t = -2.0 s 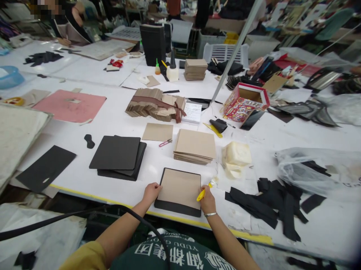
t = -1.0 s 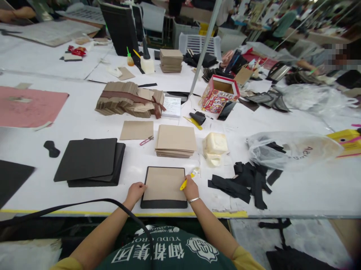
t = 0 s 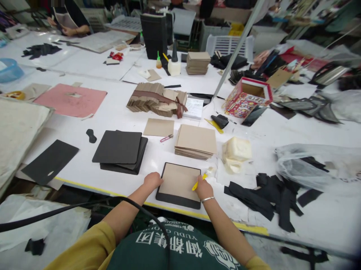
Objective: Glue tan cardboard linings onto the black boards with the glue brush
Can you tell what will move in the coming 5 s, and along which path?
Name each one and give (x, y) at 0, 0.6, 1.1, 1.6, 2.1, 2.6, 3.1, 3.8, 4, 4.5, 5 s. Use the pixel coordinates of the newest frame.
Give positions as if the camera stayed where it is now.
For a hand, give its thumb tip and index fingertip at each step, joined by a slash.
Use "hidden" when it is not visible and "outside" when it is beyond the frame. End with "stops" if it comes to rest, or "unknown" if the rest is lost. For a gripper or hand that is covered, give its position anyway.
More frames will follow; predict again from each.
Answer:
yellow-handled glue brush: (198, 183) (200, 182) (182, 168) (214, 181) (242, 198) (241, 198) (232, 195) (230, 201) (229, 200) (224, 195) (224, 195)
left hand: (162, 179)/(159, 179) (177, 190)/(180, 177) (172, 192)/(177, 183) stops
right hand: (200, 184)/(199, 179) (195, 179)/(197, 174) (182, 165)/(180, 170) (212, 177)/(209, 178) (241, 197)/(240, 193) (238, 196)/(237, 192) (231, 194)/(229, 192) (225, 200)/(225, 196) (226, 198)/(224, 194) (223, 195)/(220, 192) (225, 197)/(222, 192)

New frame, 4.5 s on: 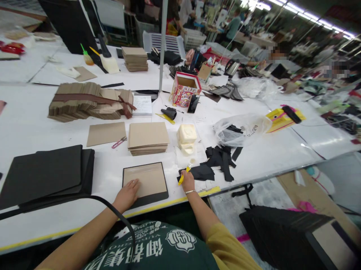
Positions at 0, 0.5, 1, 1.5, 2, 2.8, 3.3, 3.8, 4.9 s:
yellow-handled glue brush: (184, 175) (185, 175) (185, 174) (186, 177) (172, 185) (193, 172) (161, 178) (179, 177) (148, 166)
black fabric strip: hidden hidden hidden hidden (180, 177) (159, 178) (152, 181) (158, 182) (150, 189)
left hand: (135, 196)/(140, 184) (135, 195)/(140, 184) (137, 194)/(139, 182) (139, 189)/(142, 180) (166, 177)/(168, 182) (144, 182)/(143, 186) (144, 184)/(144, 182) (141, 182)/(141, 184) (132, 192)/(136, 189)
right hand: (184, 175)/(182, 174) (185, 176)/(183, 173) (184, 176)/(182, 172) (183, 175)/(183, 173) (170, 182)/(168, 182) (190, 171)/(190, 171) (158, 182)/(156, 179) (173, 177)/(176, 175) (145, 164)/(145, 168)

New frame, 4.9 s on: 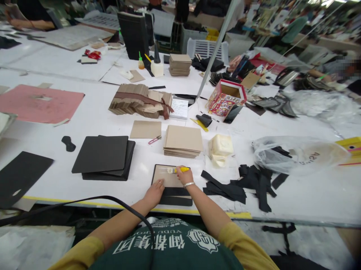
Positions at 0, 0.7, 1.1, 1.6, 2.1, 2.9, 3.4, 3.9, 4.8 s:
yellow-handled glue brush: (179, 170) (187, 187) (196, 174) (194, 170) (193, 171) (192, 179) (190, 186) (190, 186) (238, 176)
black fabric strip: (176, 192) (172, 185) (175, 173) (174, 171) (172, 170) (173, 169) (173, 169) (173, 169) hidden
black board: (102, 154) (102, 154) (102, 154) (102, 154) (102, 154) (102, 154) (103, 154) (138, 169) (170, 187)
left hand: (161, 191)/(164, 188) (163, 181)/(162, 183) (160, 171)/(159, 169) (159, 167)/(156, 165) (160, 167)/(156, 165) (157, 181)/(157, 170) (90, 164)/(70, 159) (113, 179)/(110, 177) (156, 202)/(158, 190)
right hand: (178, 168)/(177, 171) (181, 190)/(183, 187) (189, 174)/(193, 172) (188, 170)/(191, 168) (189, 170)/(191, 168) (189, 182)/(188, 176) (186, 185)/(186, 178) (185, 187)/(186, 181) (235, 175)/(229, 172)

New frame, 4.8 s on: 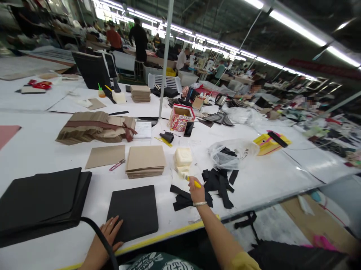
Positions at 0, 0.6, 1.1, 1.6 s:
yellow-handled glue brush: (192, 181) (188, 174) (192, 177) (190, 162)
left hand: (119, 239)/(121, 221) (121, 237)/(121, 220) (121, 205)/(121, 194) (146, 178)/(149, 166)
right hand: (189, 180)/(187, 179) (187, 174)/(186, 173) (189, 176)/(187, 175) (184, 160)/(183, 162)

